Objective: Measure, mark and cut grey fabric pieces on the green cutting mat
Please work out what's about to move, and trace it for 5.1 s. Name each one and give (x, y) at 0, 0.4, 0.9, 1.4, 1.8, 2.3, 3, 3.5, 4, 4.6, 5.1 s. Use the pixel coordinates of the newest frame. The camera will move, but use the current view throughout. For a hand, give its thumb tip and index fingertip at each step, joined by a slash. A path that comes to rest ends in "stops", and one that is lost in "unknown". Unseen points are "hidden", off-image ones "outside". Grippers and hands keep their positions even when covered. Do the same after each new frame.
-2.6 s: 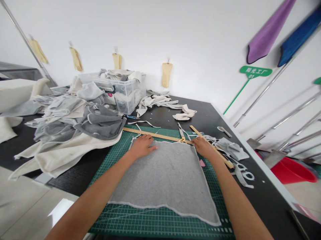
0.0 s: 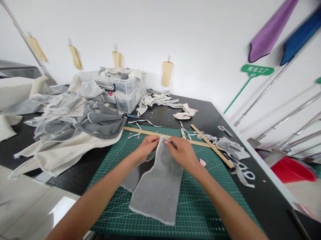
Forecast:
grey fabric piece with white edging: (158, 181) (157, 184) (158, 187) (193, 142) (195, 146) (185, 143) (189, 139) (191, 140) (188, 140) (163, 171) (165, 175)
left hand: (165, 140)/(166, 144) (164, 139)/(166, 146) (169, 147)/(170, 139) (167, 151)/(165, 147) (168, 147)/(157, 136) (161, 137)/(155, 128) (158, 135)/(154, 135) (158, 134)/(153, 134) (156, 132)/(155, 132) (134, 138)/(141, 142) (160, 163)/(163, 146)
right hand: (167, 142)/(169, 147) (166, 144)/(170, 148) (169, 146)/(167, 146) (218, 119)/(217, 125) (229, 115)/(226, 119) (215, 120)/(215, 123) (221, 120)/(219, 120) (226, 118)/(224, 119) (217, 121)/(217, 124) (189, 184)/(183, 181) (167, 160)/(164, 148)

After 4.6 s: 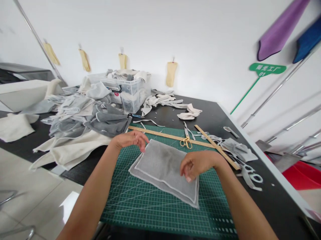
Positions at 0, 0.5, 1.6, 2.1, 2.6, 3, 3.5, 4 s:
grey fabric piece with white edging: (166, 169) (168, 174) (163, 174) (160, 172) (161, 168) (162, 167) stops
left hand: (139, 136)/(146, 140) (164, 162)/(166, 145) (163, 149)/(168, 145) (159, 148)/(162, 140) (166, 151)/(168, 150) (167, 159)/(171, 157) (160, 133)/(159, 134) (157, 130)/(156, 132)
right hand: (192, 183)/(186, 179) (171, 159)/(167, 148) (152, 179)/(147, 164) (157, 185)/(160, 170) (159, 183)/(156, 176) (158, 186)/(155, 179) (156, 183)/(154, 178) (157, 178)/(154, 177)

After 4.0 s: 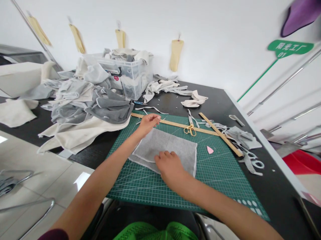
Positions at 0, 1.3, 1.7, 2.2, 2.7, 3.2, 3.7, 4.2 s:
grey fabric piece with white edging: (166, 151) (167, 156) (170, 147) (177, 150) (174, 147) (171, 150) (169, 153) (168, 159)
left hand: (161, 117)/(160, 119) (164, 127)/(164, 128) (153, 113)/(151, 116) (155, 133)/(151, 131) (171, 132)/(166, 128) unknown
right hand: (161, 162)/(158, 161) (176, 139)/(178, 142) (194, 121)/(194, 121) (205, 128)/(206, 130) (207, 138)/(208, 137) (210, 141)/(214, 140) (181, 159)/(175, 145) (190, 132)/(188, 129)

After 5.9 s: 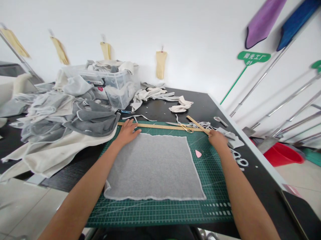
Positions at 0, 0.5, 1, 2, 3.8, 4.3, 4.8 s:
short wooden ruler: (202, 128) (202, 128) (202, 128) (202, 128) (205, 131) (207, 134) (208, 129)
left hand: (140, 130)/(138, 125) (143, 144)/(143, 129) (146, 149)/(147, 135) (146, 147)/(147, 134) (133, 129)/(132, 126) (133, 130)/(132, 128) (133, 130)/(134, 129)
right hand: (211, 135)/(210, 134) (194, 151)/(197, 146) (195, 156)/(194, 149) (191, 127)/(190, 128) (209, 135)/(211, 135) (208, 136)/(209, 136) (205, 128)/(208, 133)

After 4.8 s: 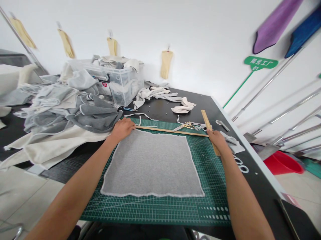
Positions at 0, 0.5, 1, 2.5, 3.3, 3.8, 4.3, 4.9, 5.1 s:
long wooden ruler: (165, 130) (163, 129) (161, 128) (162, 168) (162, 185) (160, 183) (154, 182) (148, 185) (147, 187)
short wooden ruler: (210, 132) (193, 127) (187, 129) (220, 134) (156, 166) (173, 150) (185, 142) (186, 139) (185, 139)
left hand: (134, 128)/(135, 127) (131, 124)/(133, 126) (132, 122)/(128, 125) (124, 162)/(119, 162) (130, 186)/(124, 176) (147, 186)/(148, 178) (154, 185)/(147, 180) (152, 189)/(153, 182) (151, 191)/(157, 187)
right hand: (207, 131)/(209, 136) (194, 132)/(195, 130) (187, 135)/(191, 133) (218, 141)/(221, 142) (159, 181)/(161, 170) (171, 155)/(172, 154) (183, 149)/(179, 139) (183, 145)/(180, 137) (183, 145)/(180, 137)

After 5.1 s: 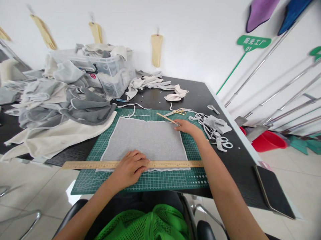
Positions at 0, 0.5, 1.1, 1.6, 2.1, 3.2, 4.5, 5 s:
long wooden ruler: (141, 164) (141, 164) (140, 165) (141, 167) (148, 167) (151, 162) (153, 165) (150, 165)
short wooden ruler: (176, 123) (182, 118) (179, 122) (179, 121) (153, 138) (157, 137) stops
left hand: (146, 167)/(151, 164) (148, 167)/(151, 163) (150, 167)/(149, 165) (150, 169)/(149, 166) (151, 168)/(147, 167) (151, 165)/(151, 162) (153, 168)/(155, 162) (153, 168)/(155, 163)
right hand: (175, 129)/(172, 123) (179, 125)/(182, 126) (177, 128)/(181, 127) (178, 128)/(182, 127) (151, 147)/(157, 143) stops

